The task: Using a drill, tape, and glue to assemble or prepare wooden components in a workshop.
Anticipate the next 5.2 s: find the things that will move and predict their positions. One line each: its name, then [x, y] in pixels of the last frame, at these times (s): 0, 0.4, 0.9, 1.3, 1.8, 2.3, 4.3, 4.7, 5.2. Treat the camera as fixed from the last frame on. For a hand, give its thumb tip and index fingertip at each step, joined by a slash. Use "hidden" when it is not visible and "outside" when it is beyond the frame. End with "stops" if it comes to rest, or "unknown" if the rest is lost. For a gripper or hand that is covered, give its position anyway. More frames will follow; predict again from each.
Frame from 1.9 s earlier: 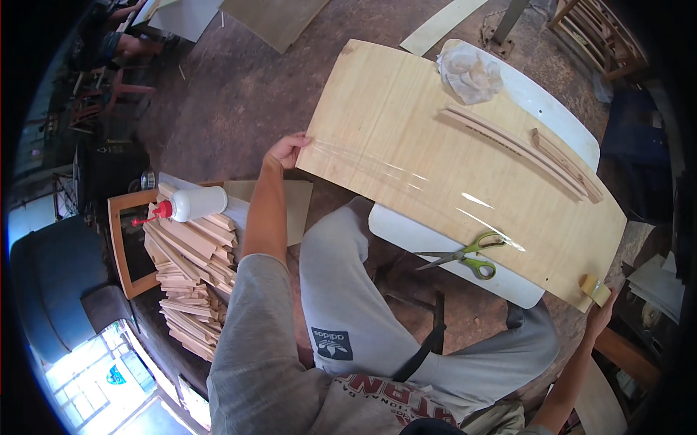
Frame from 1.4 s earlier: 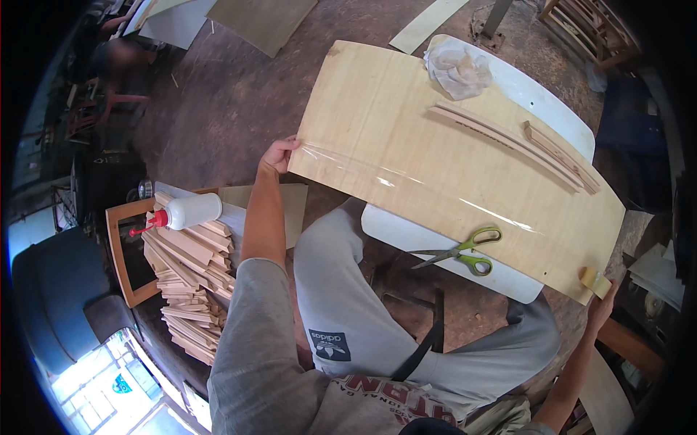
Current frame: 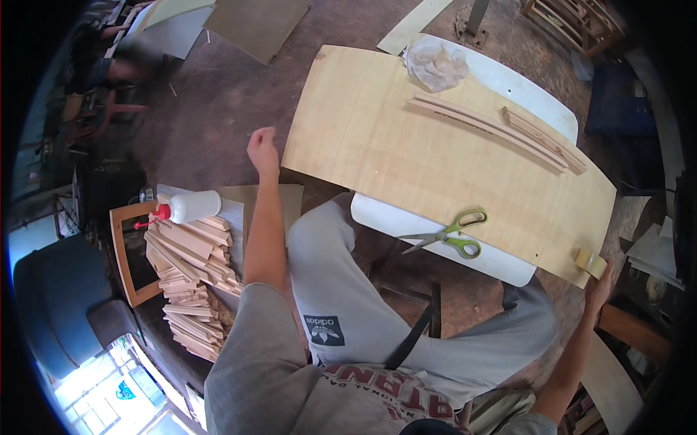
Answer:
left hand: [274, 131]/[277, 132] [349, 155]/[330, 160] [308, 141]/[297, 145] [306, 141]/[295, 144] [290, 138]/[283, 141] [287, 137]/[284, 139] [301, 167]/[294, 153] [263, 259]/[258, 249] [267, 293]/[262, 284]
right hand: [599, 271]/[609, 258] [599, 271]/[608, 256] [599, 270]/[608, 254] [598, 273]/[609, 258] [598, 267]/[608, 253] [595, 269]/[605, 251] [593, 275]/[606, 259] [593, 275]/[610, 259] [542, 243]/[547, 220]

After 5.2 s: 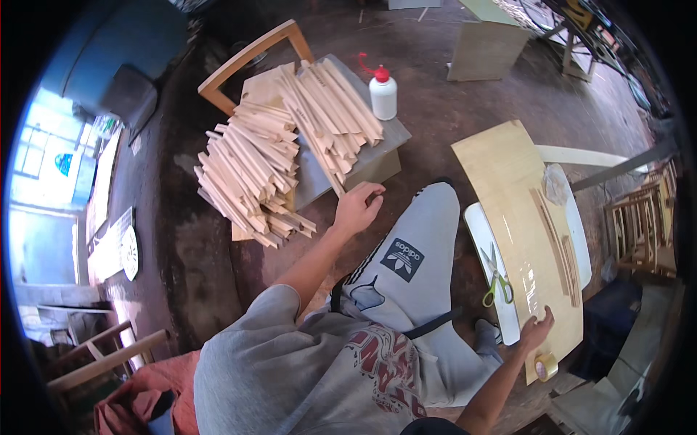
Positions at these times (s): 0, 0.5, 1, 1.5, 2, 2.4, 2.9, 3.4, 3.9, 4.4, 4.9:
short grooved wooden strip: [573, 270] [573, 270] [573, 270] [571, 262] [570, 261] [575, 259] [547, 214] [530, 189] [518, 196] [499, 199] [498, 191]
small wooden block: hidden [347, 165] hidden hidden hidden hidden hidden hidden hidden [458, 146] [466, 154]
left hand: [377, 198]/[379, 190] [348, 164]/[346, 159] [460, 163]/[461, 158] [511, 177]/[511, 173] [512, 165]/[512, 164] [515, 170]/[516, 169] [529, 208]/[531, 206] [526, 205]/[523, 204] [497, 182]/[495, 180] [464, 149]/[462, 146] [469, 158]/[465, 151]
right hand: [536, 320]/[548, 307] [514, 272]/[521, 259] [537, 298]/[538, 294] [572, 277]/[574, 277] [570, 271]/[571, 271] [572, 268]/[572, 267] [553, 214]/[551, 211] [527, 215]/[533, 211] [525, 237]/[529, 228] [512, 238]/[515, 230] [512, 231]/[514, 222]

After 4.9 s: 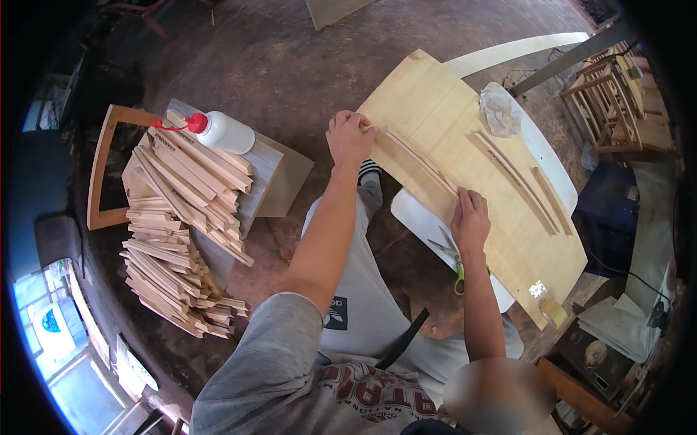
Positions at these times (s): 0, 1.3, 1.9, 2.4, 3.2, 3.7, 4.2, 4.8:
short grooved wooden strip: [425, 163] [422, 160] [420, 159] [417, 156] [415, 155] [414, 155] [424, 164] [409, 160]
right hand: [462, 202]/[462, 190] [461, 200]/[460, 186] [460, 199]/[459, 185] [456, 195]/[456, 181] [454, 194]/[452, 182] [451, 194]/[451, 181] [542, 286]/[554, 265] [556, 322]/[565, 305]

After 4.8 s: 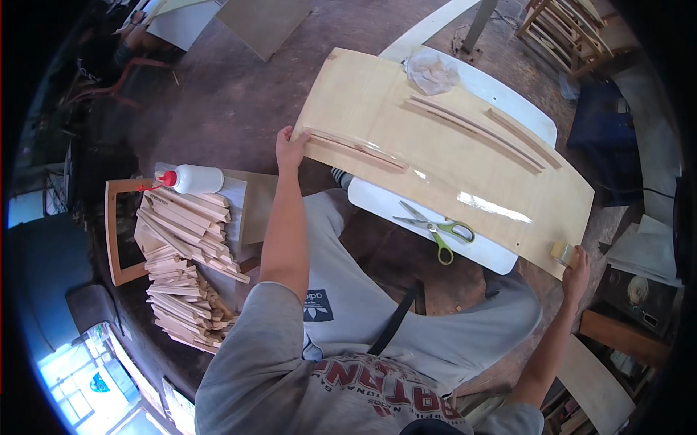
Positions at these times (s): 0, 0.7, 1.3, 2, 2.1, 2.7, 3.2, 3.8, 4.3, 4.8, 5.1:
long grooved wooden strip: [478, 132] [478, 132] [478, 132] [478, 132] [478, 132] [478, 132] [473, 131] [473, 135] [507, 123] [474, 160] [468, 190]
left hand: [306, 131]/[290, 128] [298, 129]/[295, 127] [295, 128]/[294, 126] [315, 120]/[305, 114] [335, 123]/[327, 116] [354, 112]/[350, 107] [359, 113]/[353, 108] [357, 115]/[351, 109] [374, 118]/[375, 115] [400, 153]/[408, 157] [404, 172]/[407, 180]
right hand: [575, 268]/[579, 247] [571, 270]/[577, 248] [571, 271]/[580, 247] [578, 273]/[590, 249] [579, 259]/[591, 237] [524, 158]/[523, 152] [519, 135]/[519, 131] [492, 153]/[492, 142] [493, 154]/[499, 141] [503, 178]/[509, 178] [489, 205]/[483, 181]

